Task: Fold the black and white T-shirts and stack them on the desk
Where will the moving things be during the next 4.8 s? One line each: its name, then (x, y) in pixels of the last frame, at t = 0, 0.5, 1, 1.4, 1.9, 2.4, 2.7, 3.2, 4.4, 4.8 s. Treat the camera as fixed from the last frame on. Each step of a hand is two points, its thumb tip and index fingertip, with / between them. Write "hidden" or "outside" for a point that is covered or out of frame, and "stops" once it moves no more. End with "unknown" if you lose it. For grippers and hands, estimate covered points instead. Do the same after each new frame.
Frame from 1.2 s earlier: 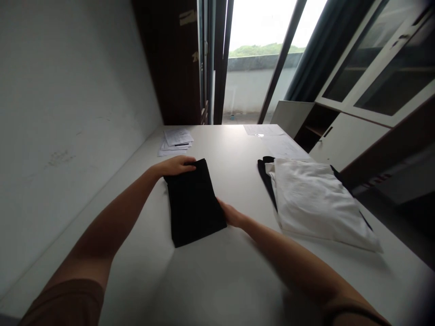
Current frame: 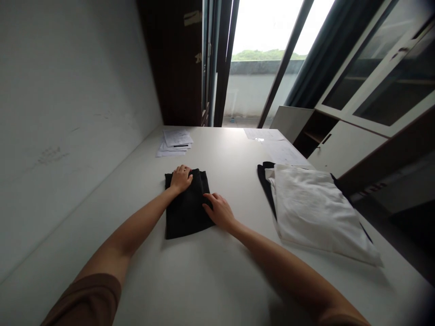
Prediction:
plain black T-shirt: (189, 205) (216, 217) stops
left hand: (192, 176)/(191, 172) (187, 189)/(188, 181) (188, 184)/(184, 176) (211, 200)/(210, 189) (208, 197)/(206, 185) (228, 242)/(234, 222) (242, 272)/(251, 243) (244, 273)/(254, 253) (215, 216)/(214, 200) (218, 224)/(216, 202)
right hand: (205, 204)/(203, 196) (190, 195)/(188, 185) (192, 198)/(193, 186) (209, 184)/(208, 178) (221, 182)/(222, 175) (222, 182)/(221, 175) (222, 200)/(216, 191) (227, 193)/(225, 183) (220, 197)/(220, 190) (221, 218)/(223, 198)

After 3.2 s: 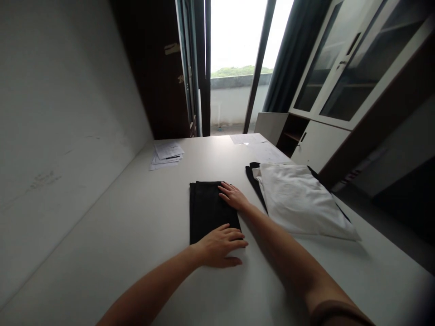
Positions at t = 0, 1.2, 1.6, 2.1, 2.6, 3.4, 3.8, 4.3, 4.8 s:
left hand: (242, 264)/(249, 245) (211, 218)/(209, 203) (215, 225)/(211, 205) (219, 228)/(218, 206) (208, 216)/(204, 201) (207, 211)/(209, 199) (195, 200)/(191, 191) (197, 200)/(195, 189) (197, 199)/(193, 184)
right hand: (220, 195)/(217, 187) (214, 200)/(213, 193) (217, 219)/(217, 200) (219, 220)/(216, 203) (222, 211)/(223, 196) (214, 209)/(210, 199) (222, 201)/(225, 190) (219, 201)/(219, 195) (213, 195)/(211, 184)

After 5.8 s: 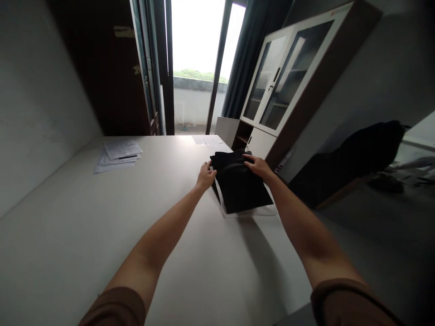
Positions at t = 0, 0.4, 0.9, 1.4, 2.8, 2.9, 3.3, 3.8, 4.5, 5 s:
plain black T-shirt: (241, 183) (237, 186) (240, 188) (240, 188) (240, 188) (240, 188) (240, 188) (243, 187) (159, 215) (161, 229)
left hand: (215, 171)/(212, 161) (209, 204)/(212, 196) (161, 204)/(163, 195) (159, 211)/(159, 192) (167, 222)/(168, 203) (167, 222)/(168, 203) (166, 221)/(168, 203) (161, 215)/(166, 206) unknown
right hand: (243, 164)/(242, 157) (242, 175)/(244, 171) (225, 178)/(227, 172) (180, 209)/(178, 196) unknown

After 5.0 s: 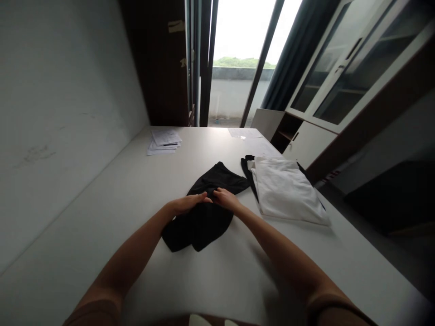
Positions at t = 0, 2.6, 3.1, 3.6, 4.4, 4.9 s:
plain black T-shirt: (206, 210) (113, 172) stops
large white T-shirt: (287, 189) hidden (166, 195) stops
wrinkled white T-shirt: hidden (283, 181) (288, 181) (208, 204) (212, 192) (152, 219)
black T-shirt with yellow and white print: hidden (310, 193) (310, 193) (310, 193) (310, 193) (291, 189)
right hand: (212, 201)/(212, 199) (206, 178)/(204, 177) (269, 168)/(272, 169) (206, 233)/(212, 234) (228, 178)/(224, 174) (266, 180)/(273, 178)

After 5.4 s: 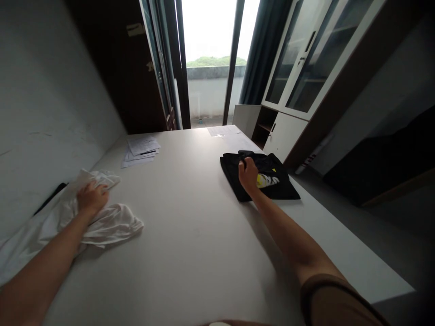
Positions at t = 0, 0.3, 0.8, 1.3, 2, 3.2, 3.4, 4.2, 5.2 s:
wrinkled white T-shirt: (102, 217) (82, 220) stops
black T-shirt with yellow and white print: (262, 177) (201, 194) (192, 201) (171, 218) (173, 218) (96, 219) (97, 215) (59, 211) (59, 211)
plain black T-shirt: (232, 180) (232, 180) (232, 180) (232, 180) (232, 180) (253, 176) (247, 173) (214, 212) (185, 225)
left hand: (110, 191)/(109, 186) (166, 181)/(169, 177) (192, 234)/(196, 221) (175, 224)/(168, 230) (135, 245)/(132, 247) (106, 208)/(105, 206) (123, 199)/(123, 195) (197, 228)/(200, 221) (202, 224)/(202, 218)
right hand: (242, 164)/(240, 164) (195, 237)/(197, 236) (205, 186)/(207, 186) (190, 187)/(186, 183) (190, 189)/(185, 190) (252, 168)/(254, 170) (246, 166)/(244, 170) (233, 176)/(243, 173) unknown

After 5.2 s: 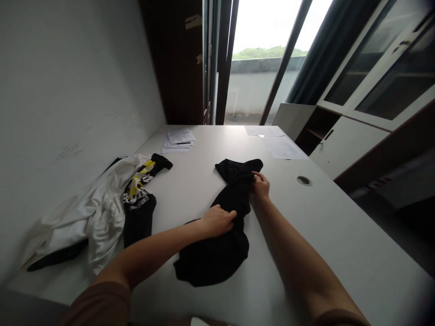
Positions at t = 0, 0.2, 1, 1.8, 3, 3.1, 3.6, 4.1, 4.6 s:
plain black T-shirt: (223, 222) (205, 211) (151, 209) (113, 205) (105, 223) stops
left hand: (233, 225)/(233, 219) (187, 206)/(190, 206) (153, 175)/(151, 170) (154, 203)/(151, 201) (136, 191)/(134, 183) (136, 191)/(134, 185) (177, 195)/(179, 189) (205, 209)/(209, 195) (213, 220)/(219, 199)

